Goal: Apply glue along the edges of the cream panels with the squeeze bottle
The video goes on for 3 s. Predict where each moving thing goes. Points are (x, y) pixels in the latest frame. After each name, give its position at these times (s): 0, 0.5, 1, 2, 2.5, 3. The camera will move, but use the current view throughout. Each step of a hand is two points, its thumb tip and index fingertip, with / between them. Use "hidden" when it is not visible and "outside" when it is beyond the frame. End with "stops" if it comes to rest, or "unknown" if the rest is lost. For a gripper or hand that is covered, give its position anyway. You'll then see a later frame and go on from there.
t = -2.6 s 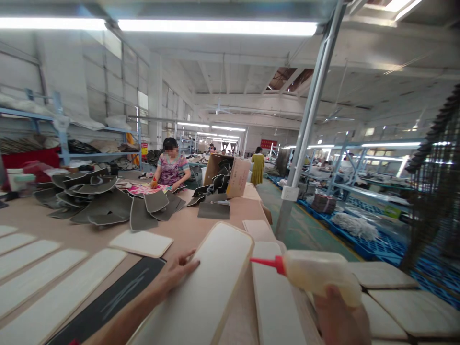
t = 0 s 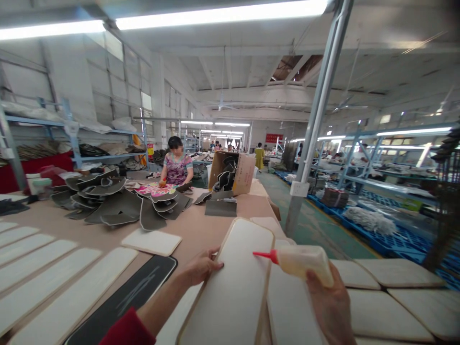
squeeze glue bottle with red nozzle: (300, 262) (295, 294) (331, 305) hidden hidden hidden
long rounded cream panel: (231, 286) (246, 278) (267, 289) (363, 314) outside outside
left hand: (226, 268)/(231, 252) (241, 266)/(245, 250) (263, 273)/(272, 259) (358, 292)/(350, 273) outside outside
right hand: (304, 279)/(312, 264) (314, 296)/(314, 277) (347, 312)/(352, 293) unknown

